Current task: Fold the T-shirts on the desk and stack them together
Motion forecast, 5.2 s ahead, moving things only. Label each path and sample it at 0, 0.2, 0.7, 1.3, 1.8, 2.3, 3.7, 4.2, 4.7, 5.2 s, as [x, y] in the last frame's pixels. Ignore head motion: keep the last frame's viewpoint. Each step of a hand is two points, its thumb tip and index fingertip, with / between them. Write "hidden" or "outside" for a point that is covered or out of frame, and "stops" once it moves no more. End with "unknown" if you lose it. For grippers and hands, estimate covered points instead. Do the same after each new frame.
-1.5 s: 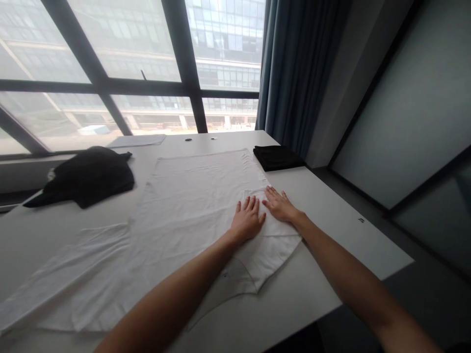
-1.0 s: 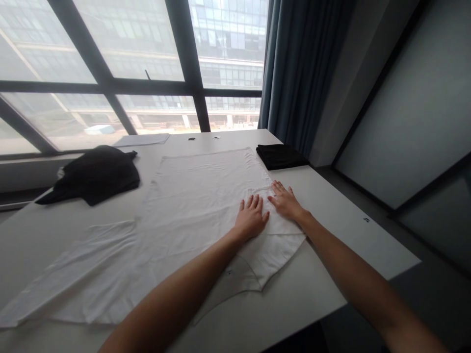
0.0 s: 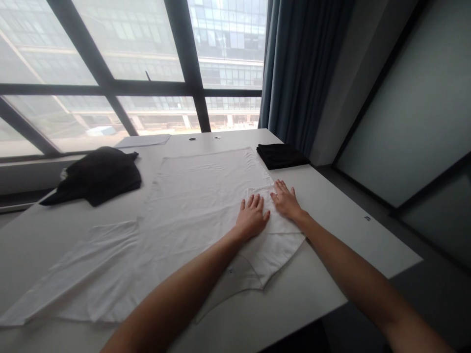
right hand: [273, 193]/[274, 182] [271, 194]/[272, 185] [269, 197]/[270, 187] [269, 197]/[270, 185] [269, 196]/[268, 187] [269, 197]/[269, 188] [268, 197]/[271, 187] [272, 191]/[277, 182] [288, 182]/[290, 174] [284, 187]/[280, 176]

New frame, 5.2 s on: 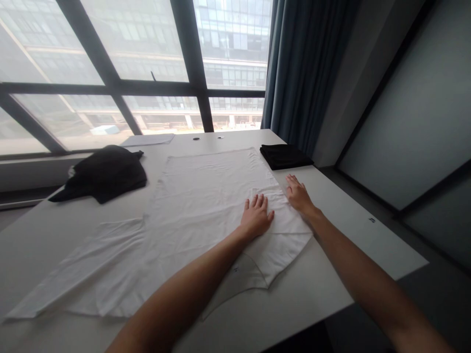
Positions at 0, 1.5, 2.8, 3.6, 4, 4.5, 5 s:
white T-shirt: [208, 210] [208, 210] [217, 209] [213, 212] [214, 212] [221, 207] [218, 206]
left hand: [273, 212]/[267, 198] [272, 212]/[267, 197] [104, 245]/[98, 237] [80, 258]/[85, 248] [173, 231]/[176, 207] [143, 219]/[150, 210] [149, 221]/[154, 213]
right hand: [288, 187]/[283, 176] [272, 198]/[267, 191] [260, 205]/[256, 197] [256, 209]/[252, 203] [257, 209]/[253, 203] [204, 249]/[196, 247] [189, 244]/[191, 249]

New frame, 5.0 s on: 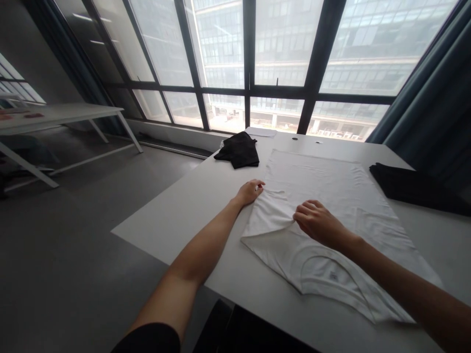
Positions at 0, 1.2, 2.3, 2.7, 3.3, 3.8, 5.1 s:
left hand: [262, 189]/[265, 185] [279, 243]/[286, 225] [282, 207]/[281, 196] [281, 205]/[280, 195] [281, 206]/[280, 194] [255, 184]/[258, 177] [275, 200]/[275, 190]
right hand: [298, 222]/[297, 227] [259, 185]/[260, 188] [345, 200]/[333, 194] [381, 220]/[368, 209] [360, 223]/[357, 213] stops

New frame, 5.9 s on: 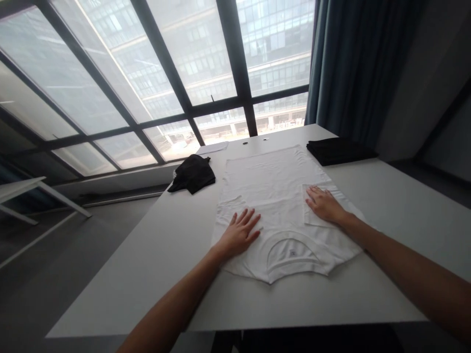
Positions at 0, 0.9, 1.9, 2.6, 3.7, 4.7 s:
left hand: [258, 229]/[259, 213] [247, 221]/[248, 208] [250, 222]/[250, 209] [230, 210]/[226, 201] [339, 237]/[340, 220] [386, 263]/[389, 240]
right hand: [307, 199]/[305, 191] [301, 204]/[299, 193] [300, 201]/[300, 191] [319, 190]/[326, 181] [349, 166]/[330, 180] [351, 169]/[335, 176]

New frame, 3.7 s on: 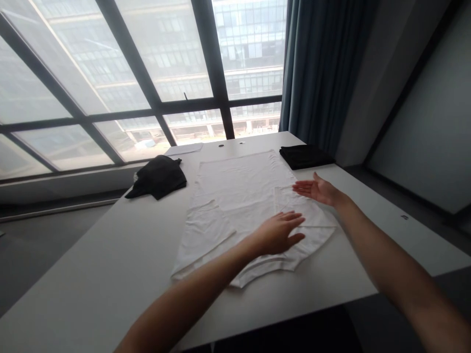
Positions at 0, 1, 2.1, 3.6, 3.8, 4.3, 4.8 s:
left hand: [303, 236]/[304, 220] [340, 254]/[342, 234] [335, 242]/[334, 226] [210, 252]/[220, 237] [210, 259]/[220, 238] [211, 262]/[220, 236] [193, 236]/[203, 223]
right hand: [312, 171]/[297, 184] [314, 173]/[302, 180] [324, 169]/[305, 169] [226, 189]/[217, 201] [195, 206]/[184, 224] [193, 194]/[185, 205] [221, 196]/[218, 198]

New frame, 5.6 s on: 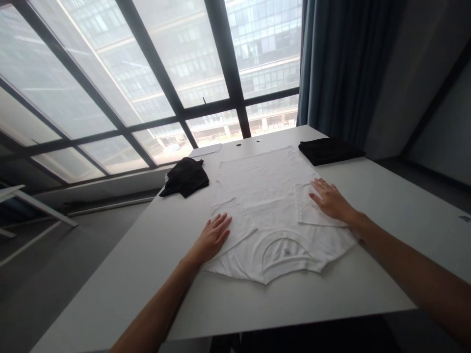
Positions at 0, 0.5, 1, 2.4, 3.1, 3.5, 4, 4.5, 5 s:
left hand: [228, 230]/[231, 218] [219, 223]/[222, 218] [222, 227]/[223, 215] [225, 234]/[228, 221] [222, 278]/[228, 256] [233, 285]/[237, 273] [230, 269]/[235, 268] [231, 227]/[229, 233] [210, 251]/[208, 248]
right hand: [309, 196]/[307, 186] [335, 174]/[329, 168] [309, 195]/[309, 183] [306, 198]/[302, 190] [336, 224]/[327, 218] [347, 252]/[334, 239] [348, 245]/[345, 249] [321, 204]/[321, 208] [345, 215]/[344, 214]

